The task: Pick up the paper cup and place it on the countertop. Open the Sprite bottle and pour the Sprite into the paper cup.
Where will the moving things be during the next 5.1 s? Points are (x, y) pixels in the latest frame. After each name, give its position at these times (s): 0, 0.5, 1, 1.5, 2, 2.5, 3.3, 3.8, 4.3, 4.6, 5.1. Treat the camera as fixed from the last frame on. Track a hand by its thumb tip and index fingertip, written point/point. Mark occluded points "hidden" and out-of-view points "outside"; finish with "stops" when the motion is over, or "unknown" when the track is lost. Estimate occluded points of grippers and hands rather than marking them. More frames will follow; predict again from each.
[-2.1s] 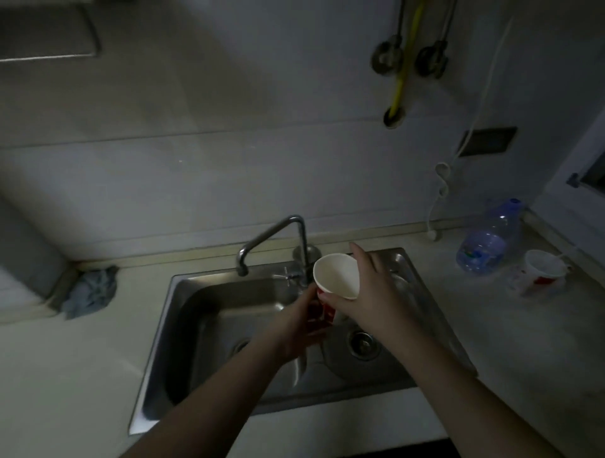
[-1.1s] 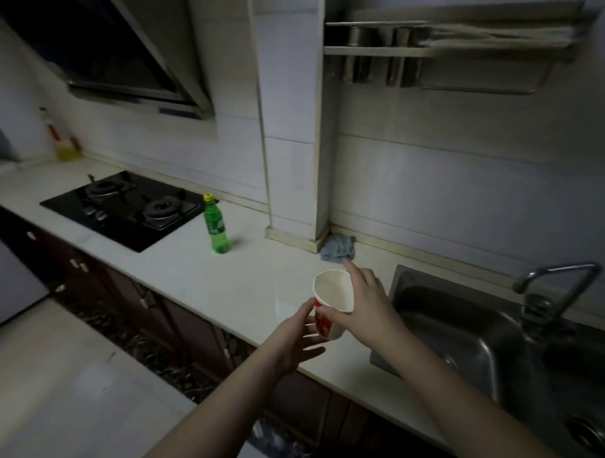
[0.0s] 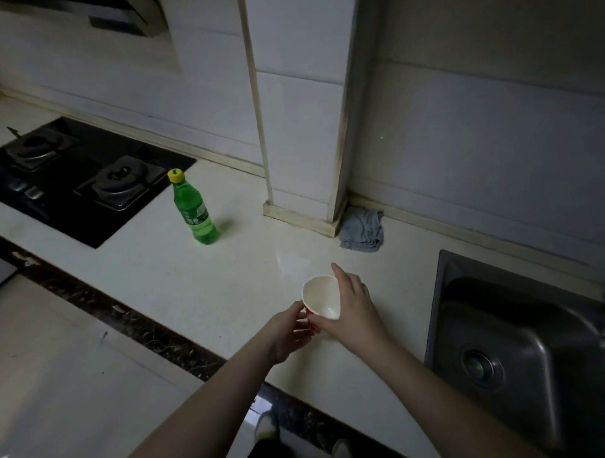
red and white paper cup: (321, 301) (320, 283) (322, 282) (319, 279) (321, 281) stops
green Sprite bottle: (194, 210) (194, 210) (194, 210) (194, 210) (194, 210) (194, 210) (200, 212) (230, 230) (257, 249) (253, 260) (251, 270)
yellow bottle cap: (176, 176) (176, 176) (176, 176) (176, 176) (176, 176) (176, 176) (178, 175) (213, 192) (245, 202) (246, 201) (227, 207)
left hand: (309, 302)/(316, 320) (306, 282)/(309, 290) (307, 281)/(308, 281) (296, 277)/(300, 275) (267, 262)/(269, 257) (203, 233)/(200, 234) (207, 204)/(192, 197) (231, 234)/(223, 216) (252, 254)/(246, 224) (254, 262)/(248, 241) (250, 280)/(248, 254)
right hand: (306, 312)/(334, 258) (301, 289)/(333, 253) (303, 289)/(334, 253) (297, 280)/(327, 245) (284, 256)/(299, 232) (224, 239)/(237, 218) (212, 222)/(221, 196) (219, 199)/(230, 191) (254, 203)/(273, 226) (256, 203)/(275, 224) (237, 214)/(271, 225)

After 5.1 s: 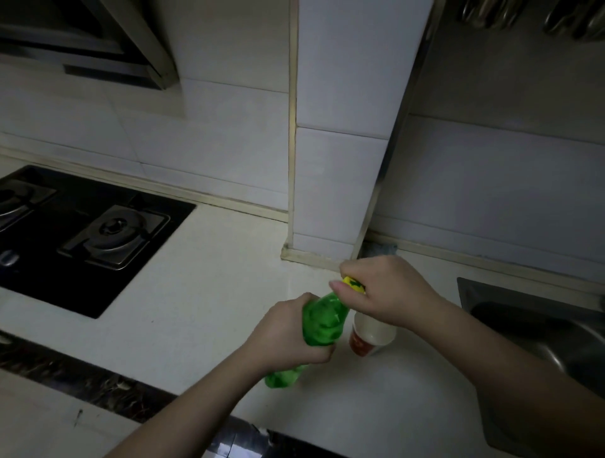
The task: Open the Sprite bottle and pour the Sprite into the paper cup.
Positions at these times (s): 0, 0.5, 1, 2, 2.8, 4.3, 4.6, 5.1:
green Sprite bottle: (313, 330) (329, 325) (347, 351) (353, 366) (327, 375) (323, 377) stops
yellow bottle cap: (353, 284) (381, 286) (415, 313) (442, 306) (428, 311) stops
left hand: (333, 347)/(323, 317) (346, 341)/(335, 304) (364, 369)/(365, 341) (375, 379)/(365, 351) (349, 382)/(332, 361) (349, 379)/(326, 367) stops
right hand: (332, 283)/(360, 288) (356, 274)/(393, 298) (400, 322)/(386, 301) (412, 313)/(400, 298) (406, 315)/(401, 305) stops

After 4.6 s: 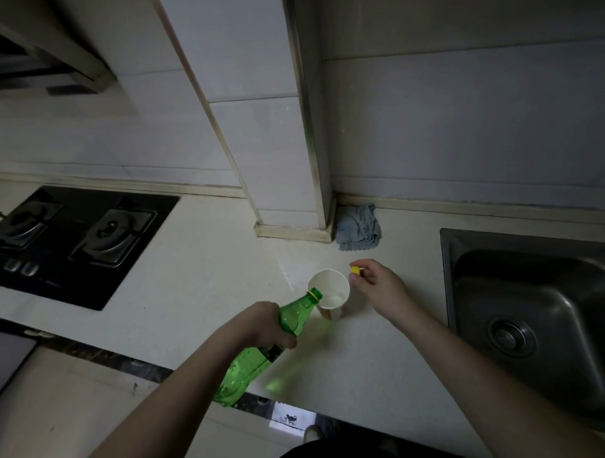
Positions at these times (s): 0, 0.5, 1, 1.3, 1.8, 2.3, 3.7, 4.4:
green Sprite bottle: (270, 344) (268, 344) (270, 340) (268, 341) (269, 337) (267, 337) (284, 318) (268, 324)
yellow bottle cap: (355, 270) (355, 269) (353, 267) (351, 267) (352, 266) (354, 266) (327, 264) (304, 278)
left hand: (293, 345)/(278, 335) (293, 343)/(274, 335) (293, 341)/(275, 331) (293, 341)/(273, 332) (294, 336)/(274, 328) (292, 335)/(273, 327) (304, 329)/(297, 306) (284, 335)/(287, 310)
right hand: (350, 275)/(349, 266) (349, 273)/(348, 265) (347, 272)/(347, 262) (345, 273)/(345, 262) (346, 272)/(345, 261) (348, 272)/(347, 260) (327, 277)/(321, 257) (308, 286)/(289, 270)

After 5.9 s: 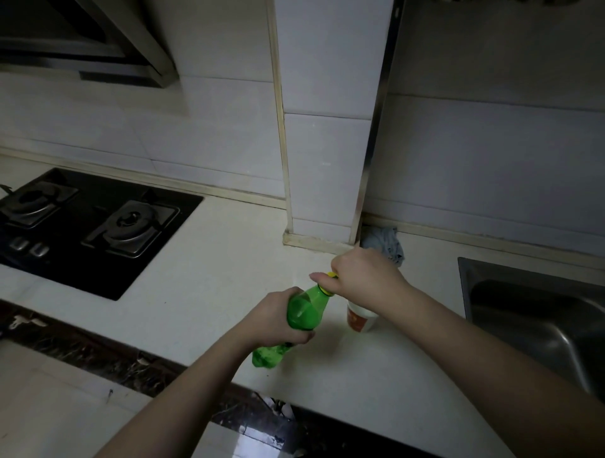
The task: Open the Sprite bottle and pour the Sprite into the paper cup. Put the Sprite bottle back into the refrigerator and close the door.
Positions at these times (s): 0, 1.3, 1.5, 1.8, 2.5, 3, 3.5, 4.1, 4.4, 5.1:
green Sprite bottle: (295, 323) (287, 318) (283, 318) (284, 315) (281, 288) (259, 270) (253, 267) (255, 275) stops
yellow bottle cap: (330, 278) (317, 276) (311, 274) (309, 273) (311, 253) (268, 238) (245, 234) (249, 245) stops
left hand: (313, 335)/(306, 308) (303, 330)/(300, 306) (298, 328)/(295, 304) (300, 325)/(295, 298) (294, 299)/(281, 267) (276, 278)/(259, 256) (269, 270)/(255, 254) (274, 282)/(256, 267) (254, 290)/(236, 279) (204, 366)/(181, 349)
right hand: (311, 272)/(347, 279) (322, 278)/(310, 266) (310, 280)/(310, 270) (302, 278)/(319, 272) (305, 242)/(324, 265) (293, 232)/(296, 262) (287, 272)/(288, 256) (281, 290)/(282, 268) (274, 300)/(276, 278) (232, 350)/(229, 319)

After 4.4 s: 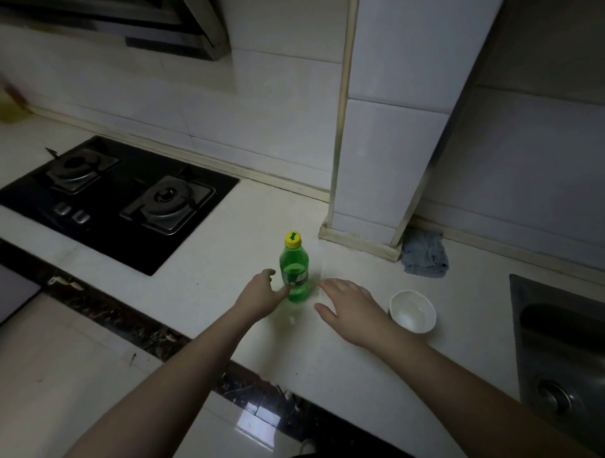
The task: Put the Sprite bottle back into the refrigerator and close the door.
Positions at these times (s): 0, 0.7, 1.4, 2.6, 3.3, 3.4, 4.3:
left hand: (291, 286)/(272, 271) (244, 366)/(219, 342) outside outside outside outside outside
right hand: (316, 301)/(318, 277) (272, 352)/(270, 317) (16, 449)/(19, 400) outside outside outside outside

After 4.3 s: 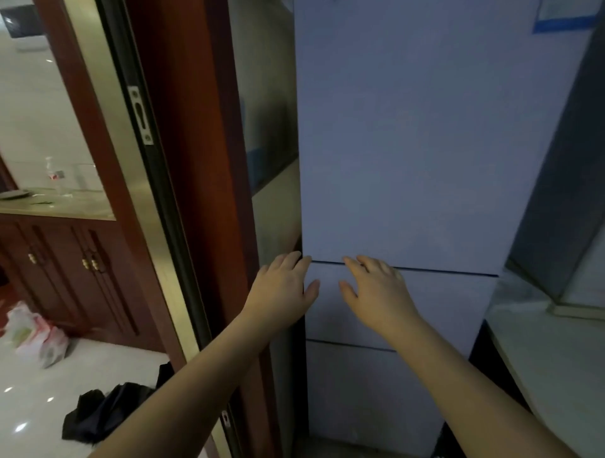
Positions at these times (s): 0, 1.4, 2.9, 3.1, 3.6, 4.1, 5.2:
upper refrigerator door: (425, 132) (380, 153) (511, 170) (581, 182) outside outside outside
left hand: (316, 279)/(308, 253) (322, 230)/(314, 225) (451, 396)/(445, 385) (527, 432)/(513, 417) outside outside outside
right hand: (342, 278)/(346, 251) (315, 221)/(303, 202) (445, 374)/(452, 352) (523, 411)/(536, 385) outside outside outside

